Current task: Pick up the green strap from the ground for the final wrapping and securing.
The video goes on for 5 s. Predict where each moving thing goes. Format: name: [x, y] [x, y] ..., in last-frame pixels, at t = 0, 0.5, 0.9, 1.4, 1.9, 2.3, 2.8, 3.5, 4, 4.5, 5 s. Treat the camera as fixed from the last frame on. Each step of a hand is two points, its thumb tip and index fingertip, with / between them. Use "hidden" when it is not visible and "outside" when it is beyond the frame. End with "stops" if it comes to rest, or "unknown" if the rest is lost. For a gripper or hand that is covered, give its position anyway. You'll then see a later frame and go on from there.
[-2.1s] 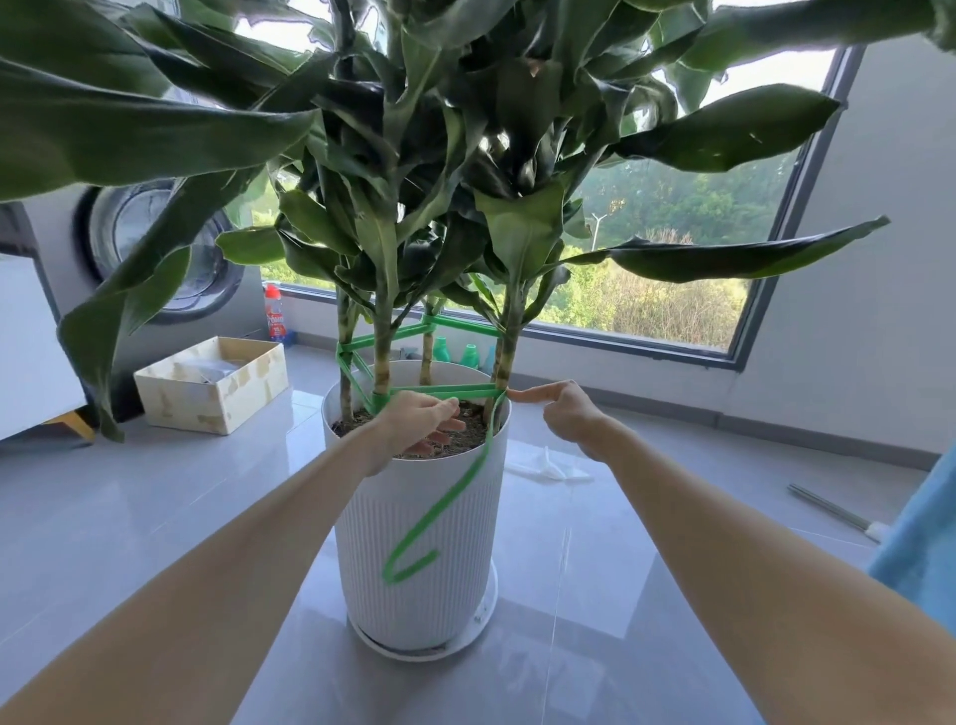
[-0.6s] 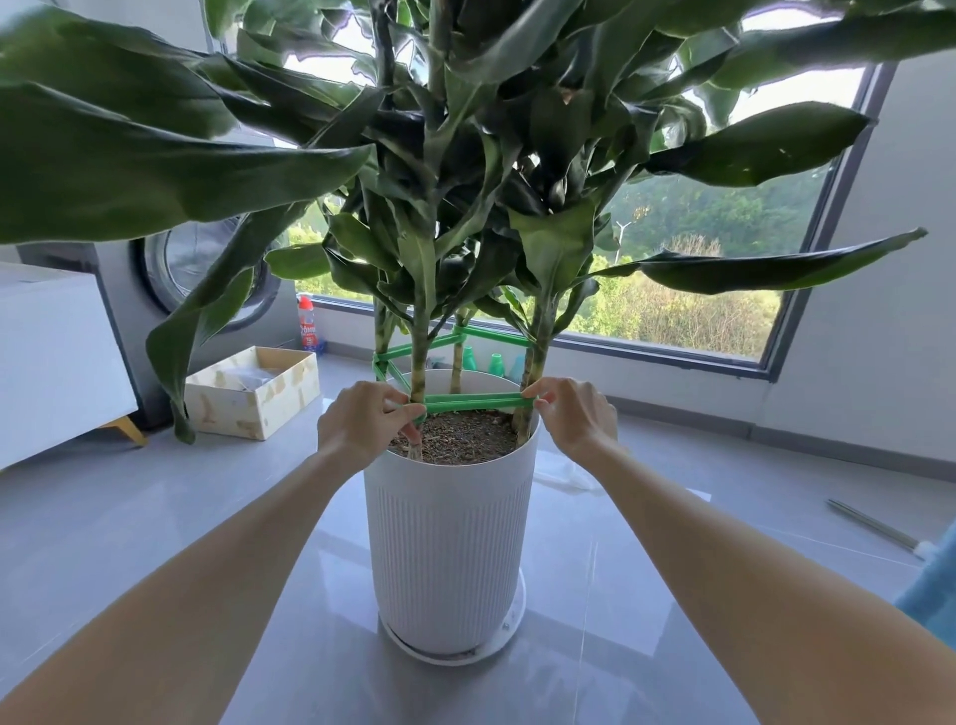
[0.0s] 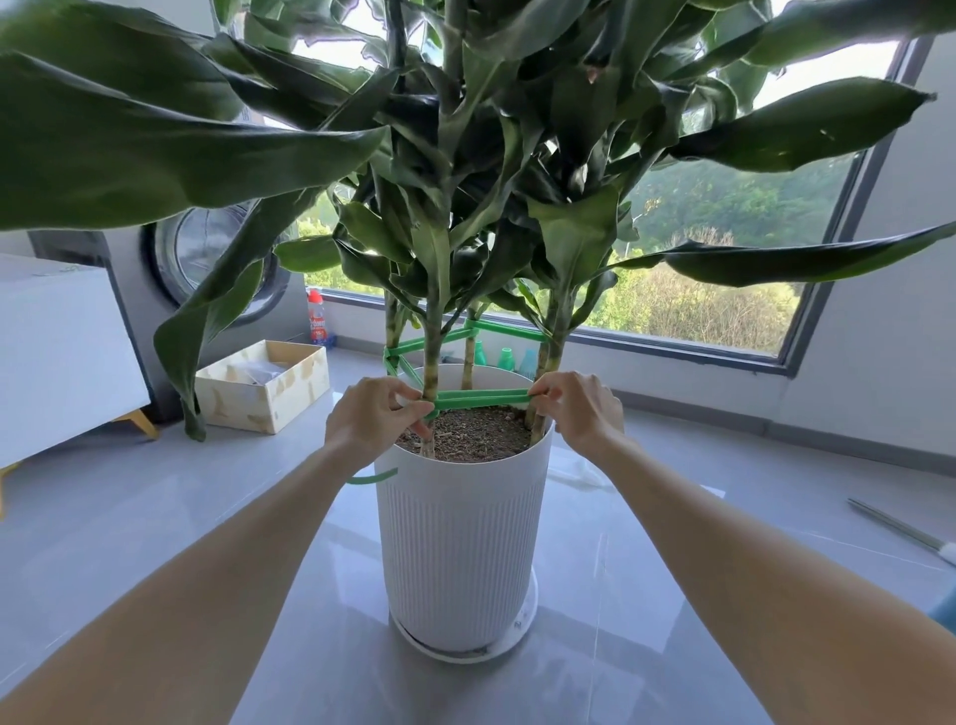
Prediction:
green strap: [472, 399] [463, 400] [442, 402] [429, 407] [444, 400] [457, 400] [466, 399] [443, 402] [462, 399] [484, 396] [485, 397]
left hand: [430, 399]/[425, 402] [430, 397]/[423, 401] [417, 400]/[422, 403] [407, 388]/[416, 388] [416, 391]/[410, 371] [421, 394]/[427, 387] [412, 398]/[439, 388] [416, 392]/[421, 386] [412, 395]/[427, 390] [417, 392]/[431, 386] [415, 391]/[431, 383]
right hand: [533, 396]/[528, 394] [509, 397]/[506, 396] [466, 397]/[470, 406] [445, 396]/[443, 393] [471, 383]/[462, 385] [496, 375]/[492, 375] [515, 376]/[510, 376] [469, 382]/[442, 382] [513, 381]/[514, 387] [577, 384]/[579, 377] [547, 408]/[532, 398]

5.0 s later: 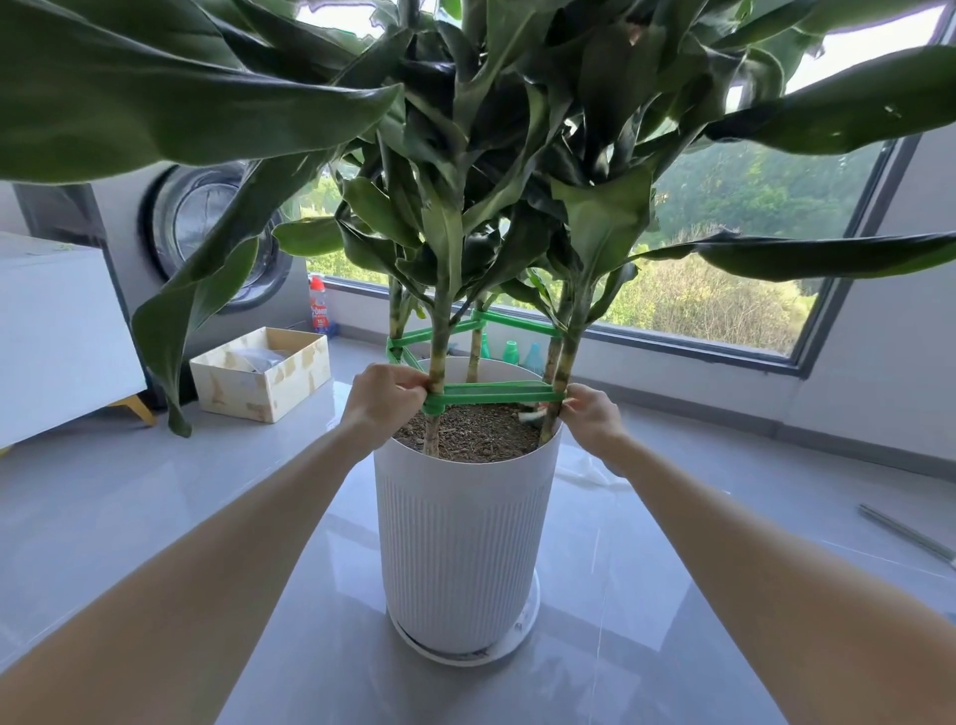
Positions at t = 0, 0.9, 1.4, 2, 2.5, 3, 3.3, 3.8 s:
right hand: [558, 406]/[543, 395] [555, 359]/[552, 374] [549, 376]/[547, 379] [566, 394]/[573, 392] [568, 401]/[565, 397] [574, 396]/[556, 401] [567, 394]/[558, 404] [554, 406]/[572, 388]

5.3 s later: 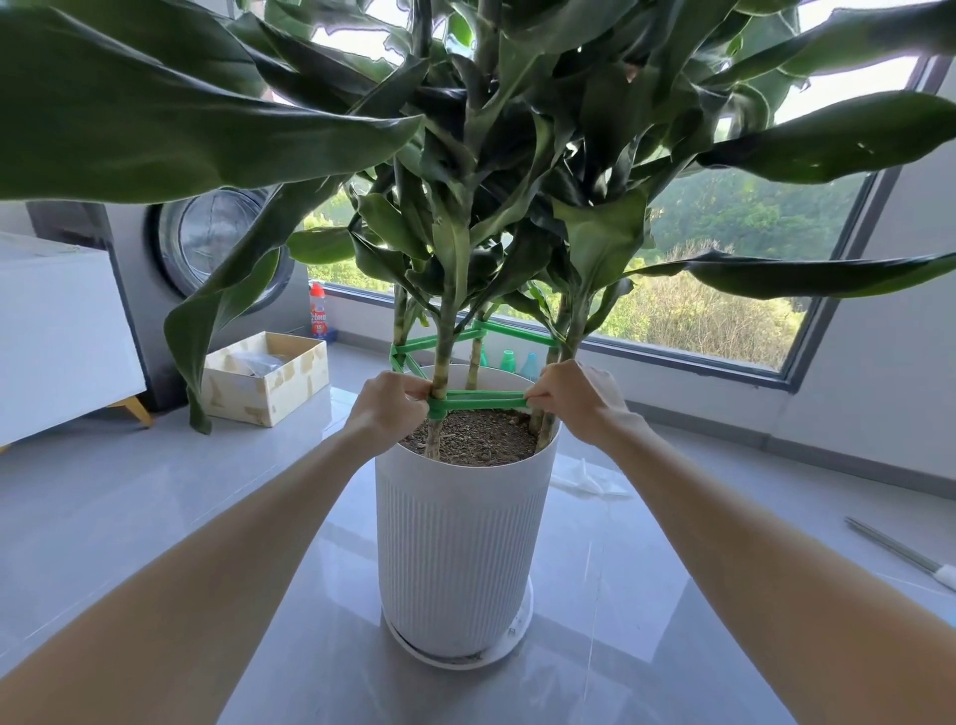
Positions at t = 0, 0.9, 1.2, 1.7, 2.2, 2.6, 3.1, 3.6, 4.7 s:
green strap: [482, 401] [507, 408] stops
leafy plant in white ribbed pot: [463, 477] [463, 477] [471, 475] [474, 471] [478, 481] [479, 480] [493, 474] stops
left hand: [418, 400]/[440, 388] [459, 459]/[391, 465] [448, 457]/[390, 465] [415, 440]/[383, 437] [438, 458]/[390, 451] [462, 466]/[405, 477] [425, 443]/[397, 456] [470, 446]/[420, 448] [406, 505]/[417, 488]
right hand: [539, 398]/[540, 397] [561, 455]/[552, 429] [552, 450]/[557, 447] [532, 450]/[547, 445] [524, 461]/[525, 447] [569, 458]/[532, 450] [536, 457]/[523, 449] [539, 463]/[543, 462] [533, 544]/[522, 527]

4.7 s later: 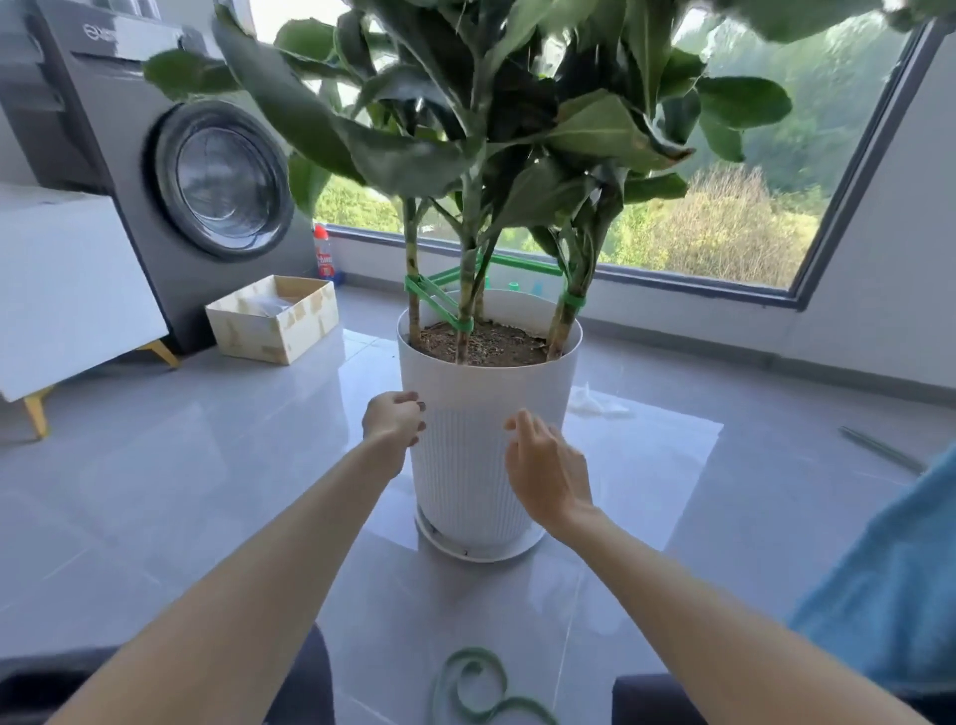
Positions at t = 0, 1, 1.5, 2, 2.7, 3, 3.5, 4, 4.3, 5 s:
long green strap: [481, 688] [470, 717] [509, 579] [550, 387] [538, 398] [552, 394] [464, 410] [459, 409] [469, 414] [410, 415]
left hand: [408, 409]/[418, 397] [446, 625]/[460, 617] [450, 528]/[460, 527] [482, 346]/[490, 364] [442, 323]/[444, 320] [438, 300]/[446, 311] [438, 300]/[452, 299] [449, 300]/[461, 303] [451, 306]/[458, 310] [446, 305]/[445, 299]
right hand: [522, 437]/[512, 424] [517, 704]/[503, 703] [508, 557]/[504, 552] [515, 387]/[516, 379] [514, 366]/[521, 384] [503, 374]/[511, 386] [502, 324]/[495, 334] [479, 305]/[481, 300] [481, 303]/[488, 293] [482, 335]/[479, 335]

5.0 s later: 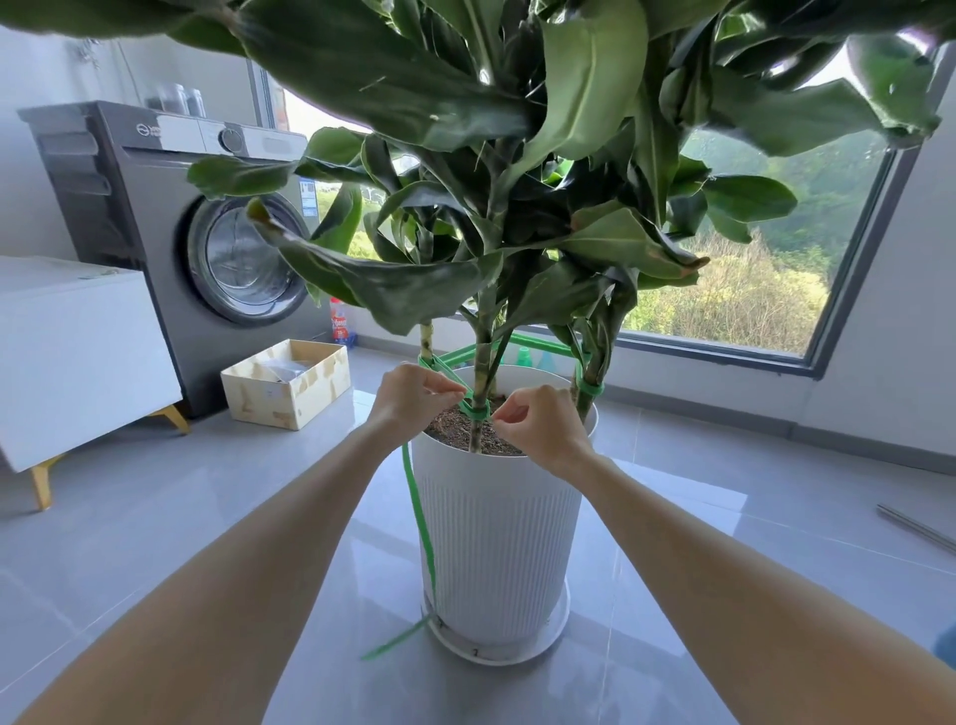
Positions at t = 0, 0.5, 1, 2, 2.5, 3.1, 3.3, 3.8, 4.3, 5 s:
long green strap: [423, 526] [418, 529] [432, 532] [446, 535] [435, 547] [463, 532] [466, 528] [445, 532] [455, 530] [445, 524]
left hand: [460, 392]/[459, 384] [456, 397]/[456, 390] [450, 394]/[452, 387] [447, 401]/[451, 395] [430, 410]/[429, 400] [448, 390]/[454, 386] [447, 389]/[454, 384] [448, 389]/[453, 382] [448, 377]/[452, 372] [442, 375]/[449, 370]
right hand: [497, 422]/[493, 422] [482, 419]/[482, 417] [487, 416]/[486, 416] [473, 426]/[456, 424] [532, 425]/[510, 420] [510, 397]/[504, 395] [497, 416]/[496, 413] [488, 416]/[489, 409] [471, 417]/[488, 411] [487, 412]/[484, 403]

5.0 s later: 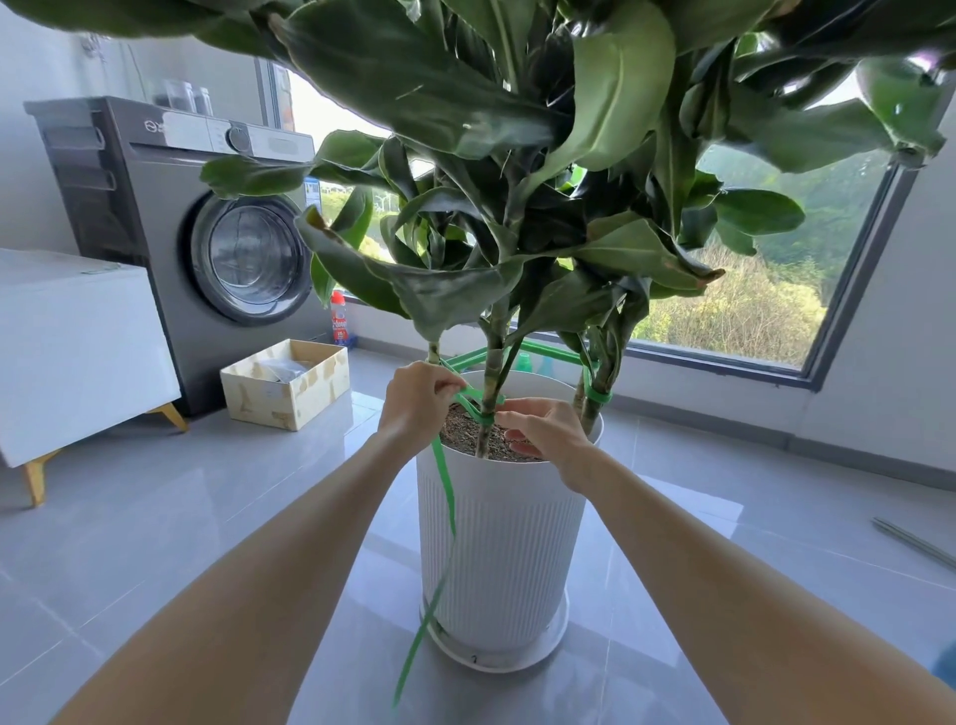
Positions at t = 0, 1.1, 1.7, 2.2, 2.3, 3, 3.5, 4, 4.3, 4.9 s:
long green strap: [453, 529] [457, 533] [454, 530] [446, 534] [445, 534] [436, 548] [401, 540] [404, 532] [414, 535] [430, 534]
left hand: [452, 379]/[459, 375] [457, 379]/[462, 371] [453, 376]/[458, 369] [449, 377]/[454, 372] [448, 379]/[452, 373] [446, 401]/[454, 401] [480, 397]/[475, 389] [479, 394]/[474, 396] [483, 395]/[474, 405] [484, 402]/[469, 425]
right hand: [496, 418]/[493, 409] [483, 427]/[495, 409] [479, 421]/[494, 408] [475, 416]/[489, 405] [477, 417]/[490, 406] [487, 410]/[489, 399] [487, 408]/[490, 395] [490, 406]/[494, 396] stops

